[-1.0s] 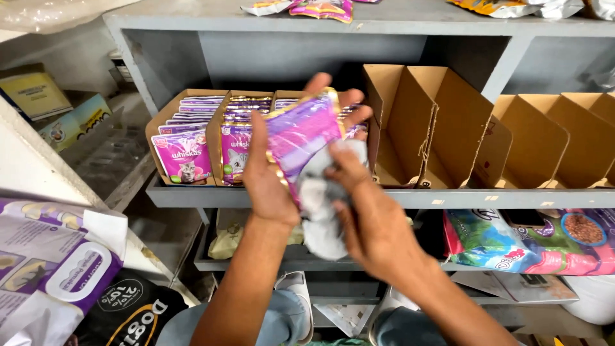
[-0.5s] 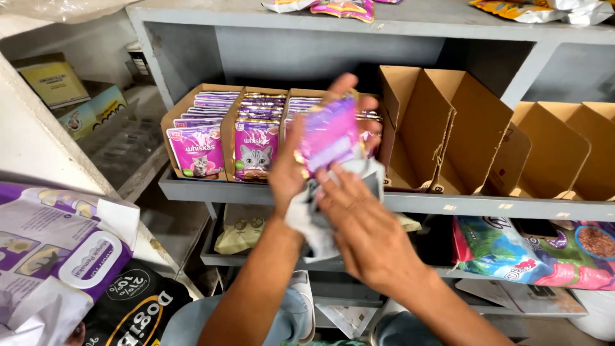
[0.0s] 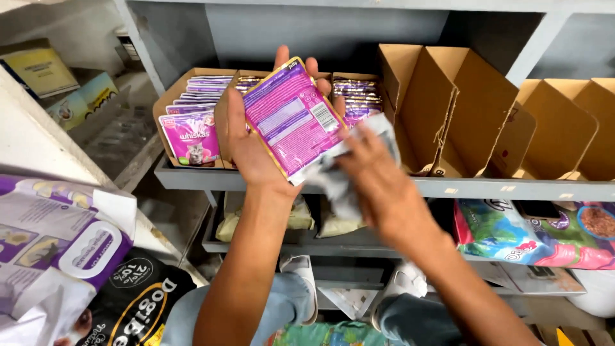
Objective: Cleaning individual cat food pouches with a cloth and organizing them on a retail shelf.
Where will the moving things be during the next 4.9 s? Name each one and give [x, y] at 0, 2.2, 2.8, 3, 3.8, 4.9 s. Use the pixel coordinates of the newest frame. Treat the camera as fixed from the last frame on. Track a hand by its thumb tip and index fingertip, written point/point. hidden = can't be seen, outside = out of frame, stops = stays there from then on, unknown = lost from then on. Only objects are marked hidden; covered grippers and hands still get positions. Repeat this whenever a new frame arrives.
grey and striped cleaning cloth: [346, 173] [552, 146] [554, 151] [552, 145] [522, 146] [433, 143]
purple Whiskas cat food pouch: [293, 119] [352, 136] [372, 146] [365, 148] [365, 148] hidden
purple Whiskas cat food pouch: outside outside outside outside outside [362, 141]
left hand: [231, 89]/[283, 47] [339, 130]/[350, 99] [362, 134]/[372, 114] [368, 104]/[383, 83] outside [359, 158]/[377, 143]
right hand: [354, 181]/[340, 156] outside [605, 106]/[583, 87] [603, 104]/[584, 84] [562, 107]/[536, 81] [420, 140]/[445, 110]

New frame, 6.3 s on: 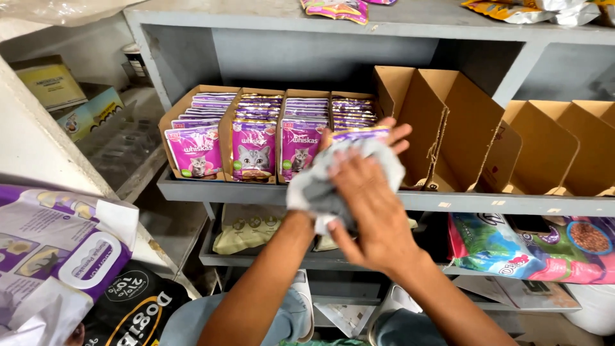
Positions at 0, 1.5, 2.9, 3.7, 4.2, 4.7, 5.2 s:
grey and striped cleaning cloth: [336, 183] [353, 168] [349, 178] [346, 176] [337, 189] [334, 190] [325, 187]
purple Whiskas cat food pouch: [354, 149] hidden hidden [329, 162] [327, 151] [346, 149] [336, 143]
left hand: [319, 126]/[383, 118] [348, 140]/[402, 115] [339, 136]/[389, 121] [301, 128]/[344, 123] [292, 121]/[342, 105] [293, 114]/[380, 110] [303, 123]/[358, 101]
right hand: [331, 214]/[333, 166] [340, 195]/[345, 153] [347, 201]/[344, 160] [341, 201]/[342, 162] [338, 207]/[344, 167] [327, 219]/[322, 180] [322, 218]/[321, 178]

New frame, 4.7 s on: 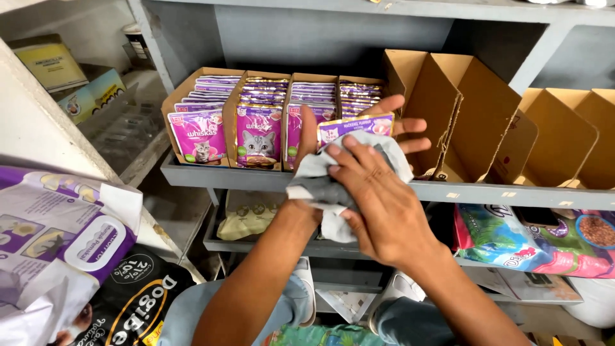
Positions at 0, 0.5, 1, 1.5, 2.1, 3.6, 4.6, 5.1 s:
grey and striped cleaning cloth: [341, 183] [332, 179] [318, 199] [320, 201] [326, 195] [377, 156] [382, 159] [396, 178]
purple Whiskas cat food pouch: [354, 139] [344, 133] [309, 134] [322, 134] [295, 128] [348, 176] [344, 175] [363, 146]
left hand: [299, 102]/[391, 98] [310, 111]/[369, 88] [269, 97]/[325, 68] [285, 91]/[339, 71] [228, 100]/[284, 56] [328, 121]/[395, 103] [334, 126]/[387, 107] [350, 128]/[336, 80]
right hand: [334, 212]/[329, 171] [328, 212]/[328, 169] [318, 227]/[309, 192] [317, 231]/[308, 199] [334, 216]/[328, 186] [373, 177]/[380, 137] [374, 177]/[379, 143] [380, 178]/[388, 157]

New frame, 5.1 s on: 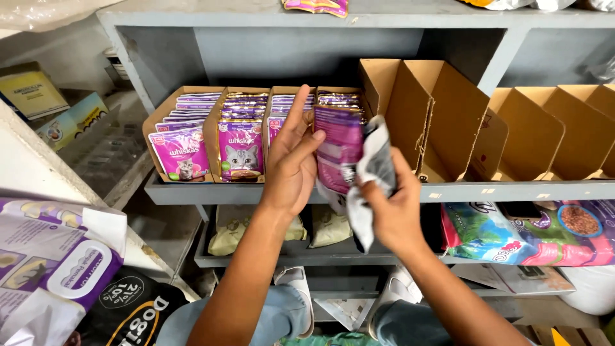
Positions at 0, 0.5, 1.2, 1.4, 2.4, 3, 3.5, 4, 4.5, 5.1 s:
grey and striped cleaning cloth: [372, 181] [428, 154] [333, 187] [357, 159] [339, 180] [348, 165] [321, 197] [335, 178] [327, 197] [332, 183]
purple Whiskas cat food pouch: [338, 152] [319, 144] [355, 143] [354, 143] [350, 142] [324, 152] [326, 144] [319, 150] [312, 145] [333, 140]
left hand: [322, 135]/[307, 89] [307, 135]/[330, 87] [337, 180]/[378, 106] [325, 164]/[383, 112] [334, 146]/[375, 118] [302, 132]/[352, 104] [275, 123]/[346, 99] [301, 132]/[344, 95] [278, 125]/[320, 93] [287, 128]/[357, 104]
right hand: [357, 181]/[362, 160] [451, 147]/[439, 124] [329, 215]/[328, 179] [343, 193]/[349, 152] [330, 214]/[328, 178] [341, 195]/[342, 160] [322, 220]/[319, 188] [338, 190]/[342, 154] [323, 212]/[326, 176] [338, 201]/[341, 159]

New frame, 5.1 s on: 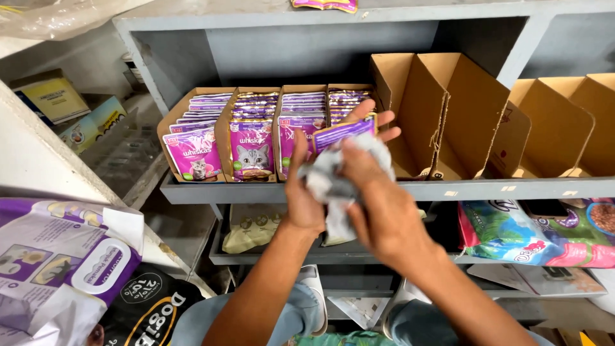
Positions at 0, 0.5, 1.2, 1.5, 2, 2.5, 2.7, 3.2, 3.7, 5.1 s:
grey and striped cleaning cloth: [341, 183] [342, 187] [349, 210] [325, 191] [330, 194] [335, 207] [340, 196] [333, 209] [342, 195] [374, 195]
purple Whiskas cat food pouch: [342, 139] [344, 140] [274, 140] [313, 136] [305, 140] [316, 142] [300, 144] [248, 138] [238, 138] [253, 154]
left hand: [296, 128]/[367, 102] [307, 125]/[366, 103] [216, 115]/[271, 69] [270, 125]/[325, 82] [258, 126]/[310, 87] [290, 123]/[311, 98] [255, 125]/[280, 96] [240, 124]/[236, 99] [230, 124]/[230, 101] [300, 58]/[316, 30]
right hand: [348, 200]/[350, 159] [341, 208]/[339, 173] [359, 204]/[353, 175] [332, 221]/[333, 185] [334, 207]/[331, 182] [340, 205]/[340, 174] [335, 204]/[344, 176] [327, 188]/[326, 171] [345, 172]/[344, 156] [384, 154]/[376, 140]

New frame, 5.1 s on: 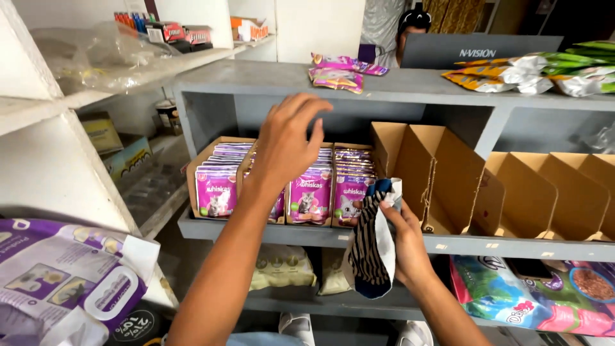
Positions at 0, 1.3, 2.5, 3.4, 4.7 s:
grey and striped cleaning cloth: [373, 240] [403, 251] [354, 235] [351, 217] [349, 229]
purple Whiskas cat food pouch: [336, 78] [381, 203] [348, 196] [324, 190] [350, 190]
left hand: [319, 125]/[333, 107] [332, 190]/[342, 159] [321, 187]/[371, 184] [308, 184]/[348, 169] [322, 188]/[377, 172]
right hand: [382, 206]/[375, 193] [387, 203]/[398, 201] [344, 283]/[334, 227] [344, 233]/[363, 200] [335, 261]/[336, 225]

